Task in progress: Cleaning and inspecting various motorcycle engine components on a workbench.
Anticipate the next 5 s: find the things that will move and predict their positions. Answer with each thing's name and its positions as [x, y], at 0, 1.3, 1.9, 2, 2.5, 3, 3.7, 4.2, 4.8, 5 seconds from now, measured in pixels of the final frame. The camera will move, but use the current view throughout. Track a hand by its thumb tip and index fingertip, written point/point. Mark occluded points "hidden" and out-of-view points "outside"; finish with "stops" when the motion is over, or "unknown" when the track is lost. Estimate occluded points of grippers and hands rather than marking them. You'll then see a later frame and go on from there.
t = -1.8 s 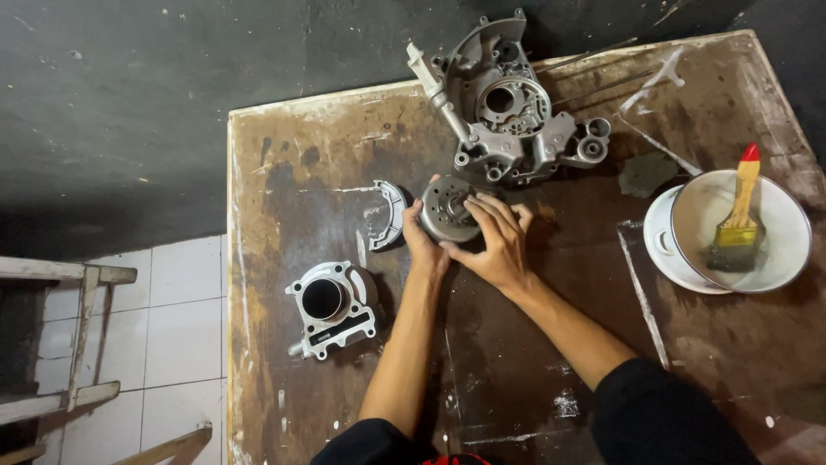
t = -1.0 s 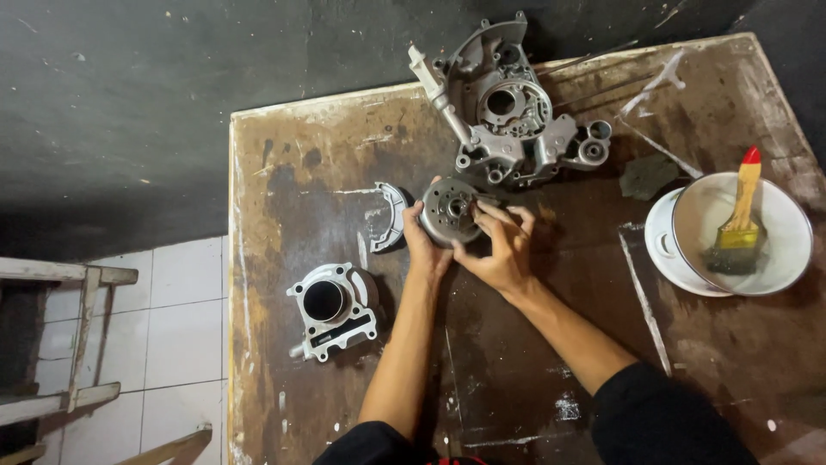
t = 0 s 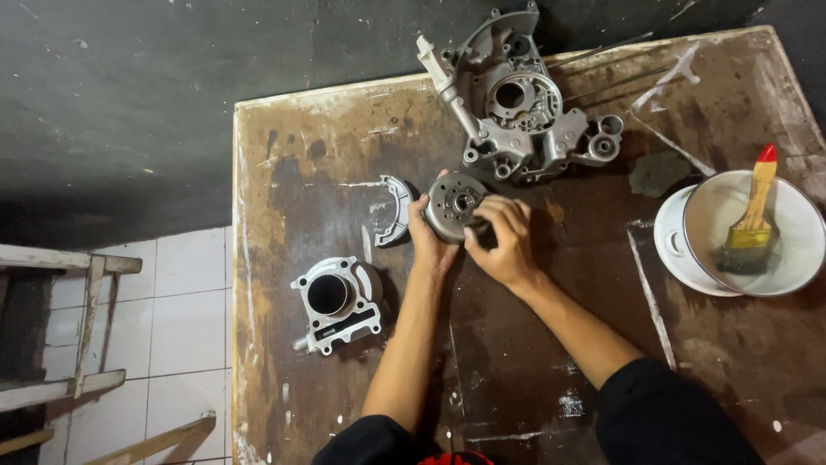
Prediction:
small dark sandpaper piece: [480, 222] [483, 192] stops
right hand: [467, 231]/[474, 218] [473, 221]/[480, 212] [468, 226]/[479, 198] [470, 226]/[480, 207] [470, 225]/[479, 207] [475, 222]/[480, 219] [476, 226]/[483, 224] [482, 215]/[483, 210] [478, 217]/[481, 210] [475, 220]/[477, 215]

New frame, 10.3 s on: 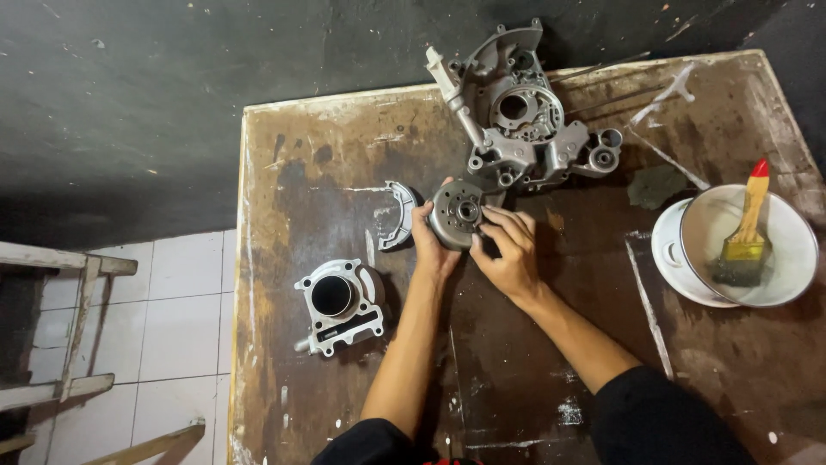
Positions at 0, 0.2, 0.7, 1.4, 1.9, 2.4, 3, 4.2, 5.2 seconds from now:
right hand: [475, 234]/[481, 225] [480, 227]/[485, 219] [474, 234]/[483, 226] [480, 239]/[484, 220] [480, 237]/[483, 217] [481, 235]/[487, 215] [481, 233]/[487, 223] [483, 235]/[484, 213] [479, 235]/[486, 206]

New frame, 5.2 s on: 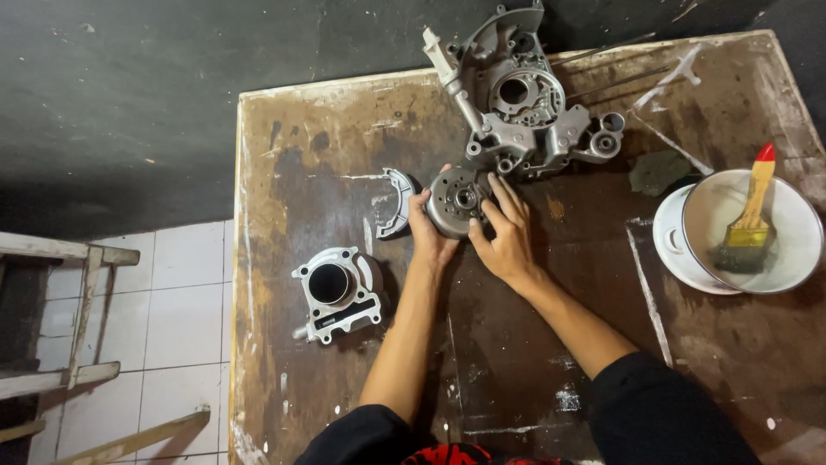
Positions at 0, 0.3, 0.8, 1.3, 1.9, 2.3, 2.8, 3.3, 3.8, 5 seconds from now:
small dark sandpaper piece: [487, 189] [484, 191] [484, 194] [487, 195] [485, 196] [484, 194] [484, 195] [485, 197] [483, 199] [488, 207]
right hand: [475, 222]/[482, 192] [477, 223]/[482, 186] [475, 227]/[477, 201] [479, 226]/[482, 209] [475, 223]/[480, 205] [476, 220]/[480, 203] [473, 219]/[479, 201] [480, 220]/[479, 204] [476, 222]/[480, 193] [469, 227]/[484, 211]

